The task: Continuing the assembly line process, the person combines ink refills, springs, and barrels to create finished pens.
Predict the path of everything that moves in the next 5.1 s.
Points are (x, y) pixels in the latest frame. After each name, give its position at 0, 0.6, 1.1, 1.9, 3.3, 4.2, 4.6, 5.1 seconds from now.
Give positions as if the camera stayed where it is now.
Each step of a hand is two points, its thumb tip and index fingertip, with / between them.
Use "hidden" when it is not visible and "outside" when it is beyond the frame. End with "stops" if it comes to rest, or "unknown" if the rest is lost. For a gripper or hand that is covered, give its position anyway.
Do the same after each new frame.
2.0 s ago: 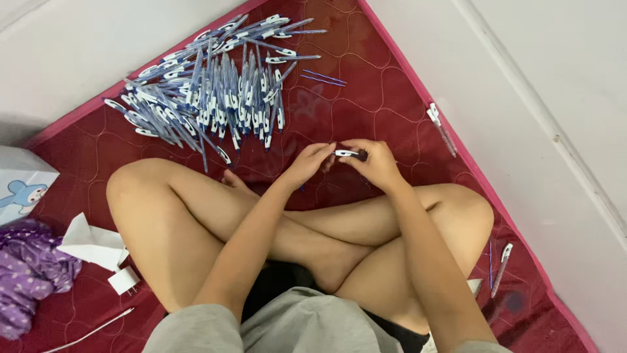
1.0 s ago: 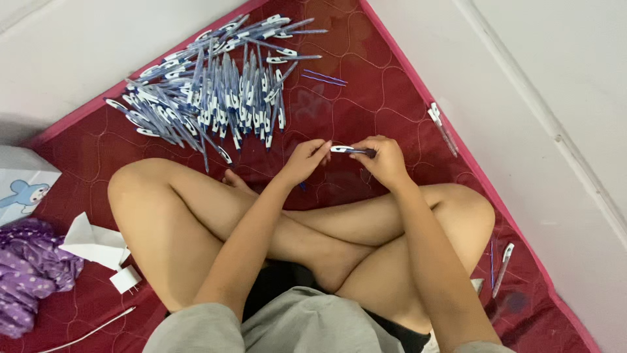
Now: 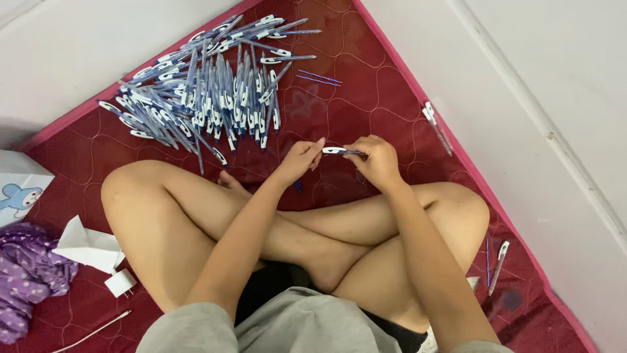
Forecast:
blue pen with white clip: (348, 151) (352, 147) (349, 151) (351, 148) (347, 153) (348, 151) (365, 160) (390, 213)
left hand: (325, 139)/(318, 162) (323, 138)/(327, 143) (325, 143)/(323, 153) (327, 142)/(330, 151) (323, 142)/(318, 164) (324, 136)/(322, 160) (339, 156)/(345, 153) (351, 206)/(350, 205)
right hand: (346, 154)/(343, 152) (350, 150)/(347, 145) (348, 154)/(344, 151) (352, 152)/(349, 147) (347, 155)/(345, 153) (348, 153)/(347, 151) (370, 165)/(369, 158) (400, 211)/(407, 219)

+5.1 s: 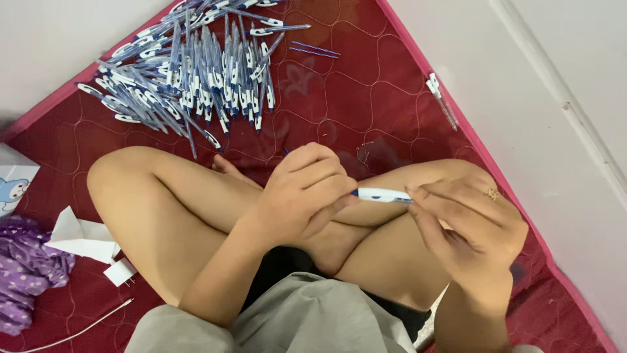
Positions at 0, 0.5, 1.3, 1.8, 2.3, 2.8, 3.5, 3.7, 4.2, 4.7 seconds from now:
blue pen with white clip: (397, 197) (395, 204) (380, 191) (374, 188) (386, 192) (386, 197) (366, 129) (229, 82) hidden hidden
clear pen barrel with white clip: (441, 102) (441, 102) (441, 102) (441, 102) (441, 102) (441, 102) (441, 102) (441, 102) (430, 99) (393, 135)
left hand: (354, 191)/(352, 189) (345, 194)/(337, 208) (337, 166)/(311, 202) (333, 162)/(311, 202) (334, 193)/(349, 195) (334, 193)/(340, 194) (326, 130)/(321, 130) (219, 92)/(234, 104) (224, 91)/(250, 93) (320, 133)/(317, 131)
right hand: (407, 193)/(415, 202) (405, 195)/(407, 204) (403, 177)/(401, 199) (397, 172)/(392, 194) (411, 182)/(417, 199) (405, 187)/(411, 202) (375, 147)/(389, 99) (413, 104)/(431, 75) (427, 104)/(429, 93) (368, 146)/(367, 135)

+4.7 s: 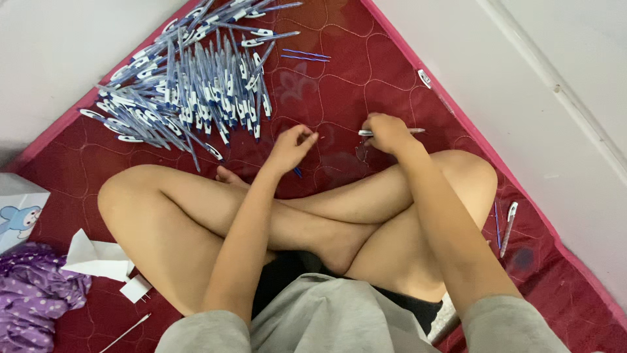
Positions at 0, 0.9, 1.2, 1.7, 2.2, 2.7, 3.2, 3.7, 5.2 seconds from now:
clear pen barrel with white clip: (388, 131) (330, 135) (333, 137) (345, 124) (378, 115) (371, 122) (366, 128) (357, 148) (367, 146)
thin blue ink refill: (306, 58) (306, 58) (306, 58) (306, 58) (312, 66) (321, 115) (323, 123) hidden (321, 128)
small dark blue pen plunger: (296, 173) (296, 173) (296, 173) (296, 173) (296, 173) (296, 173) (296, 173) (296, 173) (299, 127)
left hand: (318, 135)/(315, 134) (322, 126)/(325, 122) (329, 135)/(326, 129) (312, 116)/(317, 107) (303, 67)/(304, 69) (311, 119)/(309, 115) (312, 125)/(311, 123) (323, 136)/(317, 131) (303, 129)/(303, 123)
right hand: (366, 144)/(364, 134) (327, 139)/(322, 129) (325, 142)/(320, 134) (327, 131)/(325, 118) (335, 123)/(337, 125) (338, 122)/(336, 115) (338, 123)/(334, 113) (323, 141)/(319, 130) (333, 131)/(329, 129)

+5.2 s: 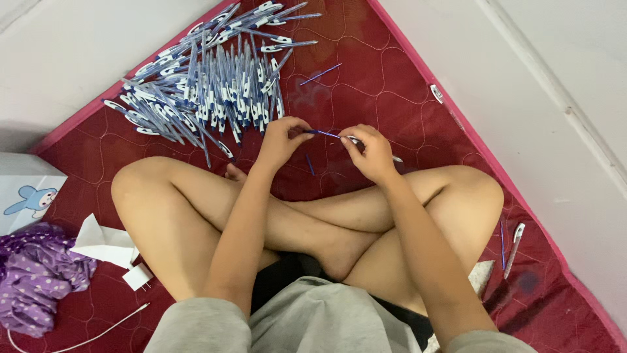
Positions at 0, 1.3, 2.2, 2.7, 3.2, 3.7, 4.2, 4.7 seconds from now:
clear pen barrel with white clip: (370, 148) (375, 148) (360, 148) (357, 147) (357, 148) (344, 134) hidden hidden
clear pen barrel with white clip: (448, 108) (448, 108) (448, 108) (448, 108) (448, 108) (448, 108) (430, 116) (393, 155)
small dark blue pen plunger: (310, 131) (313, 136) (326, 145) hidden hidden hidden hidden hidden
left hand: (313, 135)/(313, 128) (313, 139)/(316, 134) (330, 143)/(328, 145) (329, 143)/(331, 150) (333, 137)/(326, 159) (322, 125)/(322, 136) (245, 99)/(271, 107) (318, 134)/(313, 135)
right hand: (343, 138)/(338, 136) (346, 141)/(344, 140) (340, 150)/(338, 142) (340, 151)/(340, 143) (341, 149)/(341, 145) (351, 146)/(356, 112) (429, 117)/(436, 105) (371, 156)/(377, 157)

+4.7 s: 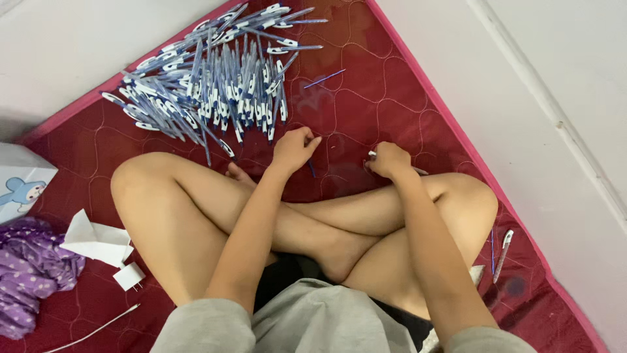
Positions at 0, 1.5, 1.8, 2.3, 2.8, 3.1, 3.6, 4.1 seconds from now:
clear pen barrel with white clip: (392, 162) (359, 152) (371, 137) (378, 132) (375, 134) (374, 135) (376, 144) (372, 148)
thin blue ink refill: (324, 78) (324, 78) (324, 78) (329, 109) (334, 125) (333, 126) (335, 136) (341, 136)
left hand: (320, 138)/(315, 139) (345, 143)/(349, 138) (315, 96)/(311, 73) (308, 107)/(304, 108) (313, 125)/(311, 124) (311, 124)/(309, 123) (322, 132)/(320, 131) (300, 180)/(311, 168)
right hand: (370, 162)/(376, 163) (337, 153)/(344, 157) (350, 132)/(344, 126) (361, 128)/(359, 117) (355, 132)/(352, 122) (354, 132)/(350, 122) (349, 141)/(344, 131) (346, 140)/(339, 134)

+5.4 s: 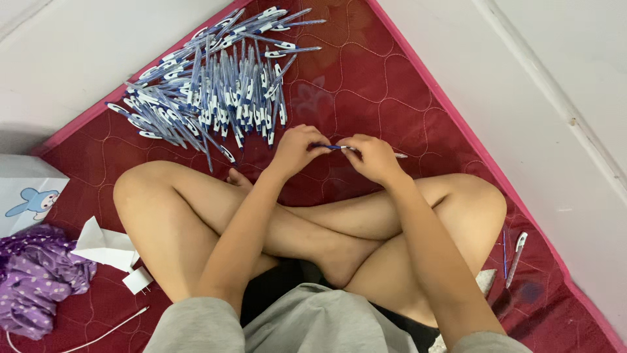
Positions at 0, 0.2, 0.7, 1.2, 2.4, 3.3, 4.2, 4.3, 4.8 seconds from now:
blue pen with white clip: hidden hidden hidden hidden hidden (353, 152) (352, 148) (350, 144) (394, 141)
left hand: (330, 150)/(331, 146) (336, 153)/(336, 149) (331, 148)/(335, 146) (334, 141)/(333, 157) (242, 102)/(220, 109) (328, 155)/(326, 149) (330, 142)/(327, 154) (328, 139)/(328, 149) (302, 141)/(298, 147)
right hand: (343, 151)/(338, 146) (341, 155)/(336, 147) (345, 149)/(340, 134) (339, 153)/(336, 134) (358, 151)/(361, 131) (327, 157)/(326, 139) (338, 153)/(337, 144) (340, 149)/(339, 142) (379, 148)/(375, 144)

